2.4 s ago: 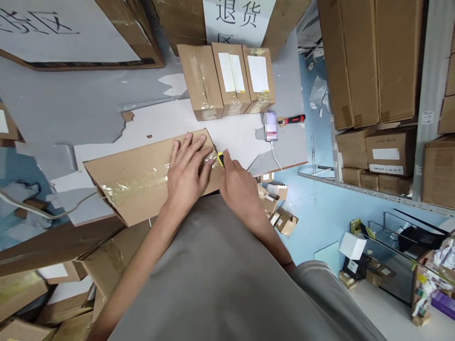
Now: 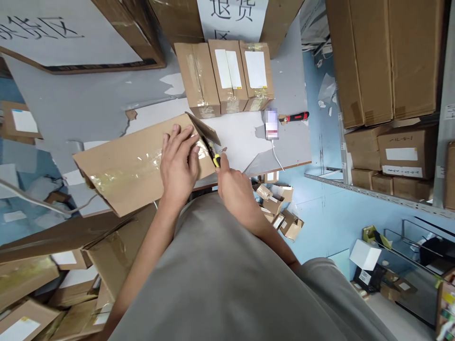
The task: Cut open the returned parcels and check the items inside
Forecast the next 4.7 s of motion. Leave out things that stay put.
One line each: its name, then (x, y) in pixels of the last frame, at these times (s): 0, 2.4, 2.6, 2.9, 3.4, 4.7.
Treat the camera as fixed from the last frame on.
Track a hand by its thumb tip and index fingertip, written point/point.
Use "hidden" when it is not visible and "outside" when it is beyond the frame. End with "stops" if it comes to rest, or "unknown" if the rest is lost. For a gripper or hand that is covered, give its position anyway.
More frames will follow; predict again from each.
large cardboard box: (144, 165) (130, 178) (127, 175) (122, 171) (142, 156) (155, 170)
yellow and black utility knife: (215, 159) hidden (254, 150) stops
left hand: (196, 148)/(201, 135) (96, 182)/(128, 187) (147, 189)/(135, 176) (122, 191)/(122, 173) (130, 204)/(145, 207) (141, 180)/(140, 188)
right hand: (218, 175)/(219, 153) (208, 145)/(220, 137) (192, 127)/(204, 122) (195, 99)/(204, 104) (216, 90)/(232, 91) (204, 185)/(210, 147)

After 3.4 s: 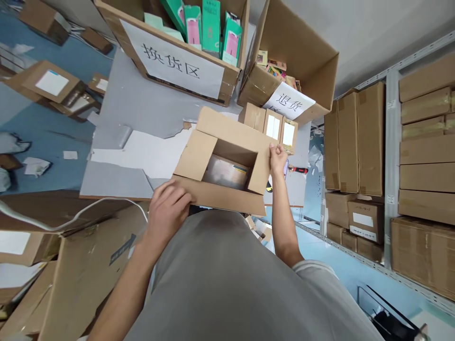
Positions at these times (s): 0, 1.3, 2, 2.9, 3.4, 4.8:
large cardboard box: (225, 166) (222, 177) (224, 173) (226, 178) (234, 182) (234, 182)
green and yellow book: (230, 172) (230, 172) (234, 172) (237, 166) (232, 158) (248, 158)
left hand: (188, 197)/(195, 203) (202, 181)/(195, 187) (229, 170)/(229, 169) (224, 166)/(223, 165) (225, 160)/(211, 160) (244, 181)/(237, 166)
right hand: (269, 140)/(272, 142) (234, 200)/(252, 172) (229, 201)/(246, 171) (233, 194)/(247, 168) (247, 177)/(247, 162) (233, 176)/(238, 159)

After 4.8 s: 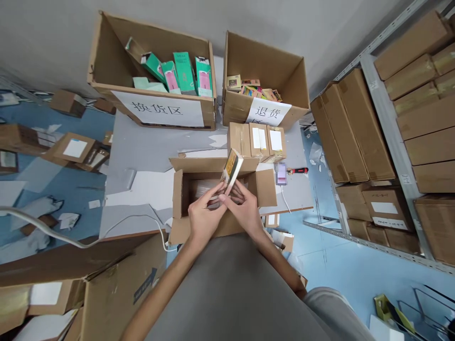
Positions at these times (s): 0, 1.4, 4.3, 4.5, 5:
large cardboard box: (217, 197) (217, 197) (311, 278) (302, 286) (302, 286)
green and yellow book: (231, 173) (230, 192) hidden hidden (251, 86)
left hand: (230, 196)/(224, 183) (226, 193)/(219, 188) (302, 275)/(298, 274) (292, 260)/(287, 260) (245, 206)/(243, 200)
right hand: (217, 194)/(223, 176) (253, 191)/(248, 186) (296, 295)/(294, 296) (281, 260)/(279, 260) (265, 205)/(264, 204)

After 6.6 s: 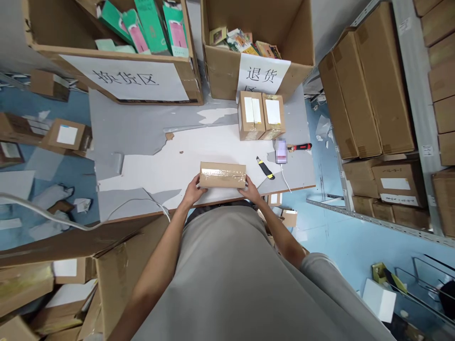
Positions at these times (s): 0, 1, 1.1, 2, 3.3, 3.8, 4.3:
small taped cardboard parcel: (223, 175) (221, 168) (221, 170) (221, 173) (227, 168) (205, 168) (187, 167)
left hand: (208, 188)/(205, 172) (195, 179)/(199, 180) (192, 179)/(197, 177) (204, 187)/(203, 183) (220, 193)/(223, 184) (190, 187)/(187, 179) (173, 186)/(172, 185)
right hand: (236, 188)/(241, 171) (246, 178)/(244, 173) (249, 174)/(245, 169) (240, 179)/(238, 173) (247, 175)/(248, 178) (221, 183)/(226, 181) (187, 198)/(189, 193)

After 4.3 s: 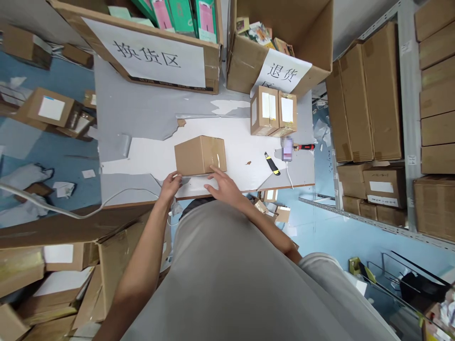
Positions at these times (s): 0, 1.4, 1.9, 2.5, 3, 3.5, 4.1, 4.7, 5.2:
yellow and black utility knife: (272, 164) (272, 164) (272, 164) (272, 164) (260, 169) (256, 165) (222, 170) (219, 167) (241, 165)
small taped cardboard parcel: (200, 155) (222, 158) (223, 157) (223, 157) (223, 157) (228, 162) stops
small cardboard parcel with white label: (265, 110) (265, 110) (264, 109) (241, 107) stops
small cardboard parcel with white label: (287, 113) (287, 113) (287, 111) (268, 108) stops
left hand: (184, 173)/(181, 172) (212, 152)/(201, 143) (264, 122)/(258, 116) (241, 124)/(229, 118) (193, 152)/(186, 153) (209, 165)/(206, 161) (213, 170)/(215, 165) stops
right hand: (204, 185)/(204, 180) (257, 153)/(256, 145) (285, 121)/(286, 120) (261, 134)/(267, 125) (258, 169)/(258, 167) (254, 166)/(253, 168) (227, 172)/(224, 167) (227, 168)/(223, 165) (249, 164)/(243, 165)

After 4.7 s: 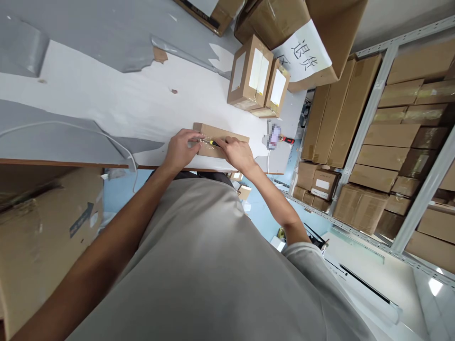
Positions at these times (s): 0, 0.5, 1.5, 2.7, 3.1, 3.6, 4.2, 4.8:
yellow and black utility knife: (215, 144) (239, 148) (241, 147) (256, 155) (260, 157) (257, 147) (257, 145) (240, 153)
small taped cardboard parcel: (220, 141) (222, 143) (217, 141) (222, 144) (220, 143) (221, 144) (242, 144) (242, 144)
left hand: (200, 143)/(204, 137) (201, 142)/(202, 137) (194, 140)/(192, 133) (198, 140)/(198, 134) (195, 138)/(197, 133) (185, 138)/(184, 133) (229, 131)/(227, 126) (229, 132)/(230, 128)
right hand: (222, 146)/(215, 141) (246, 149)/(236, 147) (239, 146)/(228, 144) (253, 157)/(246, 153) (254, 158)/(248, 155) (250, 147)/(244, 145) (255, 147)/(250, 140) (233, 154)/(229, 147)

